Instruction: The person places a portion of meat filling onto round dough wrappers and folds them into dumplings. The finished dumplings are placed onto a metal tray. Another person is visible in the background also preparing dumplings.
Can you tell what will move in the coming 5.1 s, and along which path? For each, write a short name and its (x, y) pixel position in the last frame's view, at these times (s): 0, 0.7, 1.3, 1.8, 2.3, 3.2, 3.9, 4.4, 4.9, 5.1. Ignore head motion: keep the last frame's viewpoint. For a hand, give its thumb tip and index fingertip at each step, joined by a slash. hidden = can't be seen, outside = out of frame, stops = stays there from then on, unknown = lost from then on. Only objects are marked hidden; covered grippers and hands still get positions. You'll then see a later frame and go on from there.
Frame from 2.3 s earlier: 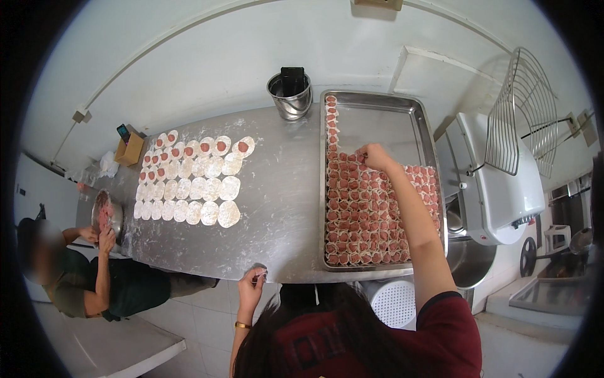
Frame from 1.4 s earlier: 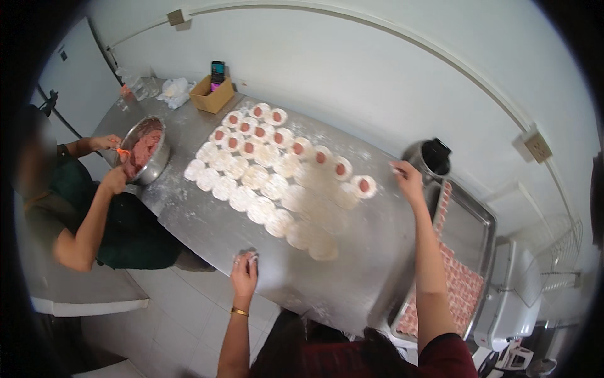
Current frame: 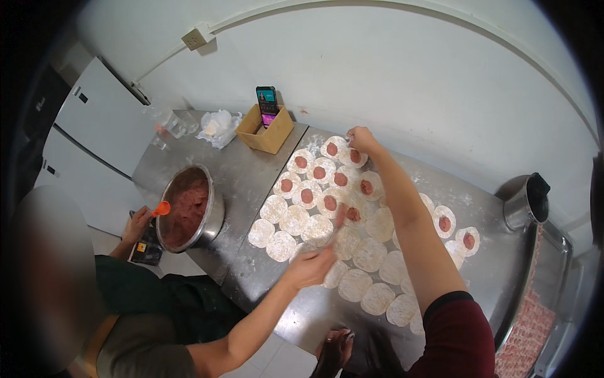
round dough wrapper with meat filling: (355, 156) (393, 164) (485, 221) (482, 313) (459, 344) (451, 361) (444, 363) (444, 366) stops
round dough wrapper with meat filling: (333, 148) (374, 154) (478, 201) (493, 293) (473, 325) stops
left hand: (351, 338)/(347, 332) (349, 336)/(344, 332) (344, 329)/(341, 324) (391, 342)/(391, 333) (449, 339)/(448, 334) (438, 364)/(440, 356) (432, 366)/(432, 362) (436, 368)/(438, 359) (440, 368)/(436, 361) (442, 371)/(438, 365)
right hand: (351, 141)/(348, 137) (390, 150)/(388, 148) (487, 205)/(487, 202) (494, 296)/(493, 293) (465, 342)/(468, 336) (453, 359)/(455, 351) (448, 365)/(452, 355) (451, 360)/(448, 356) stops

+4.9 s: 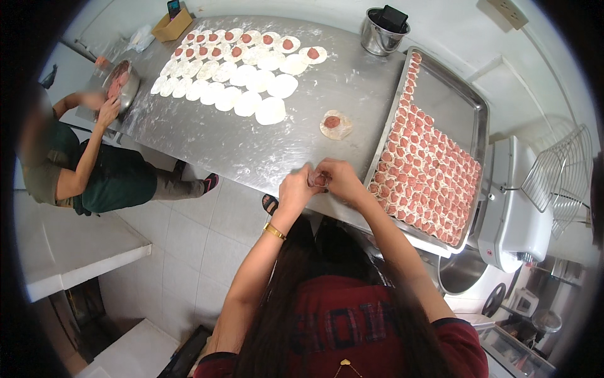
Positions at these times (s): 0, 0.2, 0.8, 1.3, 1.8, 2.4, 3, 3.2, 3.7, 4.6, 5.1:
round dough wrapper with meat filling: (318, 180) (320, 182) (320, 177) (320, 175) (321, 171) (316, 169) (449, 123) (438, 122) stops
round dough wrapper with meat filling: (335, 124) (335, 124) (335, 124) (335, 124) (335, 124) (335, 124) (335, 124) (335, 124) (335, 124) (335, 124) (319, 143)
left hand: (319, 188)/(310, 177) (320, 190)/(311, 179) (321, 184)/(310, 178) (317, 183)/(312, 175) (318, 176)/(313, 167) (315, 177)/(313, 166) (311, 145)/(306, 140) (309, 145)/(304, 141) (306, 145)/(302, 141) (312, 130)/(305, 129) (306, 149)/(300, 147)
right hand: (322, 180)/(319, 174) (327, 182)/(324, 173) (326, 182)/(321, 174) (328, 179)/(322, 168) (328, 171)/(325, 168) (322, 175)/(319, 169) (441, 126)/(444, 119) (433, 125)/(432, 119) (429, 128)/(426, 127) (435, 117)/(430, 109) (338, 155)/(338, 149)

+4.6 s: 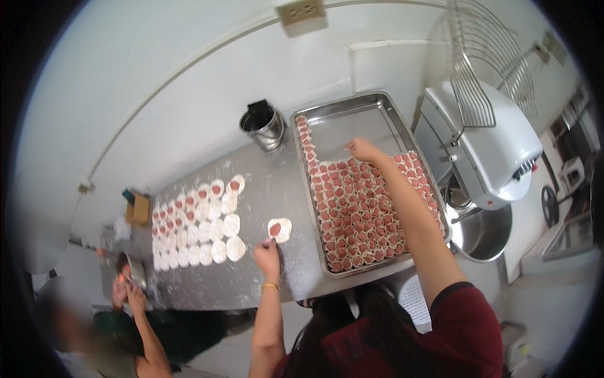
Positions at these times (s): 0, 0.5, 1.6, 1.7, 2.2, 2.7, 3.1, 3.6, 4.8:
round dough wrapper with meat filling: (278, 230) (276, 251) (275, 257) (271, 258) (278, 262) (287, 266) (289, 268) (291, 268) (295, 263)
left hand: (272, 240)/(269, 242) (277, 256)/(273, 258) (276, 262)/(274, 259) (274, 262)/(272, 261) (284, 269)/(279, 262) (296, 268)/(286, 262) (298, 272)/(290, 265) (300, 270)/(291, 267) (303, 266)/(296, 259)
right hand: (352, 150)/(344, 148) (299, 247)/(297, 242) (289, 254)/(287, 248) (287, 254)/(286, 247) (297, 259)/(293, 252) (302, 257)/(295, 252) (305, 261)/(295, 258) (306, 261)/(296, 261) (314, 259)/(306, 250)

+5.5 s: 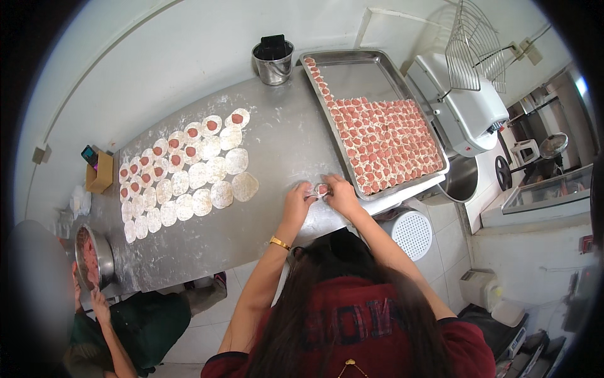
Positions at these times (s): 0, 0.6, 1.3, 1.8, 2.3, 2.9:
round dough wrapper with meat filling: (321, 190) (315, 188) (361, 102) (364, 103) (363, 102) hidden
left hand: (316, 196)/(311, 190) (299, 203)/(295, 195) (296, 218)/(289, 212) (295, 220)/(287, 215) (298, 217)/(289, 213) (302, 215)/(293, 212)
right hand: (329, 193)/(323, 181) (321, 196)/(312, 184) (364, 102)/(359, 96) (367, 104)/(358, 101) (365, 101)/(359, 100) (318, 101)/(308, 96)

